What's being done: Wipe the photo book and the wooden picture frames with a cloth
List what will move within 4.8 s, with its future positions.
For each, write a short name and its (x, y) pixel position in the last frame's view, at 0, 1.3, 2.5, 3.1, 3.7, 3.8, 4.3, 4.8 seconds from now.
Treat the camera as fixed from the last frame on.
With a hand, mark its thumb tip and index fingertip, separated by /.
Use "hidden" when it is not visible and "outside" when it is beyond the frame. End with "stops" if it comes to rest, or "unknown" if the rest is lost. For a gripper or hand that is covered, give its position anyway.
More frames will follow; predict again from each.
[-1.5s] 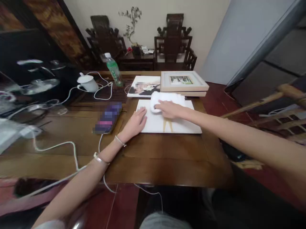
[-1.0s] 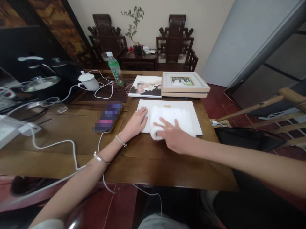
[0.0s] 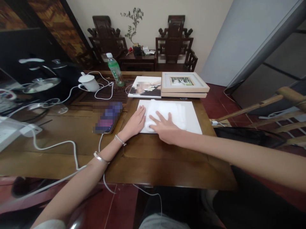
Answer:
folded white cloth: (166, 117) (158, 131) (176, 101) (195, 130) (188, 102) (188, 102) (194, 125) (189, 116)
left hand: (145, 117)/(147, 108) (137, 105)/(142, 103) (145, 116)/(147, 110) stops
right hand: (163, 130)/(149, 128) (152, 145)/(143, 147) (173, 102)/(164, 99) (205, 143)/(201, 145) (186, 105)/(180, 105) (186, 105)/(179, 104) (201, 135)/(200, 135) (189, 117)/(187, 117)

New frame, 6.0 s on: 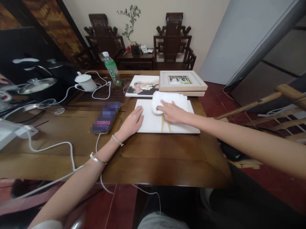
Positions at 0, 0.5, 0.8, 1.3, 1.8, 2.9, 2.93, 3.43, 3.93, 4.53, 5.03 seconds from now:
folded white cloth: (170, 103) (170, 119) (169, 131) (163, 103) (165, 129) (160, 127) (160, 125) (153, 100) (163, 100) (192, 119) (186, 105)
left hand: (143, 115)/(145, 109) (143, 116)/(145, 109) (143, 116)/(145, 109) (143, 115)/(146, 109) (142, 117)/(145, 109) (136, 106)/(140, 102) (137, 107)/(140, 102) (144, 114)/(147, 110) stops
right hand: (168, 114)/(157, 112) (169, 133)/(154, 132) (168, 147)/(152, 147) (159, 113)/(147, 113) (164, 145)/(150, 145) (155, 138)/(148, 141) (157, 137)/(150, 141) (141, 102)/(140, 104) (161, 98)/(152, 99) (195, 123)/(183, 125) (191, 114)/(185, 113)

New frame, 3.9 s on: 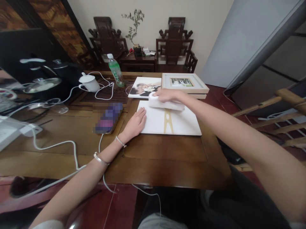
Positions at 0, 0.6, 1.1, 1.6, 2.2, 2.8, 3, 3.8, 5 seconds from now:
folded white cloth: (165, 102) (193, 121) (187, 107) (191, 112) (190, 111) (195, 126) (197, 134) (189, 107) (173, 117)
right hand: (163, 100)/(154, 100) (196, 125)/(185, 127) (192, 116)/(186, 115) (194, 119)/(192, 118) (192, 116)/(191, 115) (201, 136)/(194, 138) (204, 145)/(199, 147) (190, 115)/(186, 115) (173, 132)/(157, 129)

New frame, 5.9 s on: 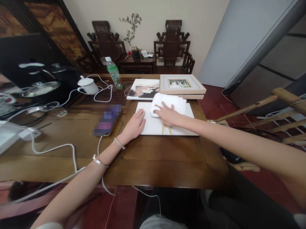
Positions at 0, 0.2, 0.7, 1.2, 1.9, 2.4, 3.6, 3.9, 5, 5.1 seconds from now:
folded white cloth: (169, 105) (169, 114) (170, 129) (164, 108) (165, 119) (154, 116) (154, 103) (177, 103) (184, 104) (184, 104)
left hand: (145, 119)/(146, 112) (145, 119)/(147, 112) (143, 119)/(146, 112) (143, 119)/(146, 112) (143, 119)/(147, 111) (132, 107)/(137, 104) (144, 119)/(148, 113) stops
right hand: (166, 116)/(153, 114) (168, 130)/(153, 125) (170, 141)/(154, 144) (158, 121)/(148, 116) (163, 129)/(151, 130) (150, 131)/(139, 128) (146, 106)/(144, 108) (172, 103)/(166, 104) (184, 108)/(182, 108) (184, 107)/(181, 107)

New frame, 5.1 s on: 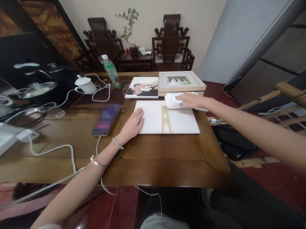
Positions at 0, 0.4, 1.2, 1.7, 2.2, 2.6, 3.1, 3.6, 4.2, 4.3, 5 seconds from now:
folded white cloth: (184, 101) (191, 124) (184, 101) (196, 134) (182, 106) (169, 118) (168, 120) (173, 101) (187, 103) (176, 101) (154, 101)
right hand: (184, 105)/(181, 105) (200, 132)/(198, 133) (180, 103)/(176, 106) (203, 144)/(197, 149) (179, 107)/(172, 107) (169, 132)/(153, 131) (169, 131)/(157, 133) (169, 102)/(162, 102) (182, 102)/(174, 102) (171, 100)/(165, 102) (150, 99)/(144, 101)

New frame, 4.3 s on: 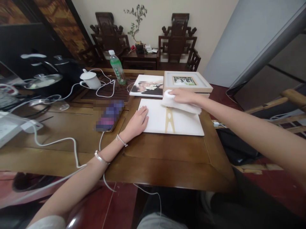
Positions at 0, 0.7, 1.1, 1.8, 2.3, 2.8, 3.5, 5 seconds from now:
folded white cloth: (180, 102) (158, 100) (171, 103) (168, 119) (171, 112) (170, 116) (158, 124) (192, 111)
left hand: (147, 117)/(151, 111) (147, 117)/(151, 111) (147, 117)/(150, 110) (147, 117)/(150, 110) (147, 117)/(150, 110) (147, 117)/(150, 110) (135, 103)/(141, 99) (148, 117)/(149, 110)
right hand: (175, 100)/(169, 102) (155, 98)/(149, 99) (166, 107)/(157, 108) (165, 127)/(157, 130) (168, 125)/(155, 121) (169, 127)/(156, 127) (160, 136)/(150, 142) (192, 123)/(180, 122)

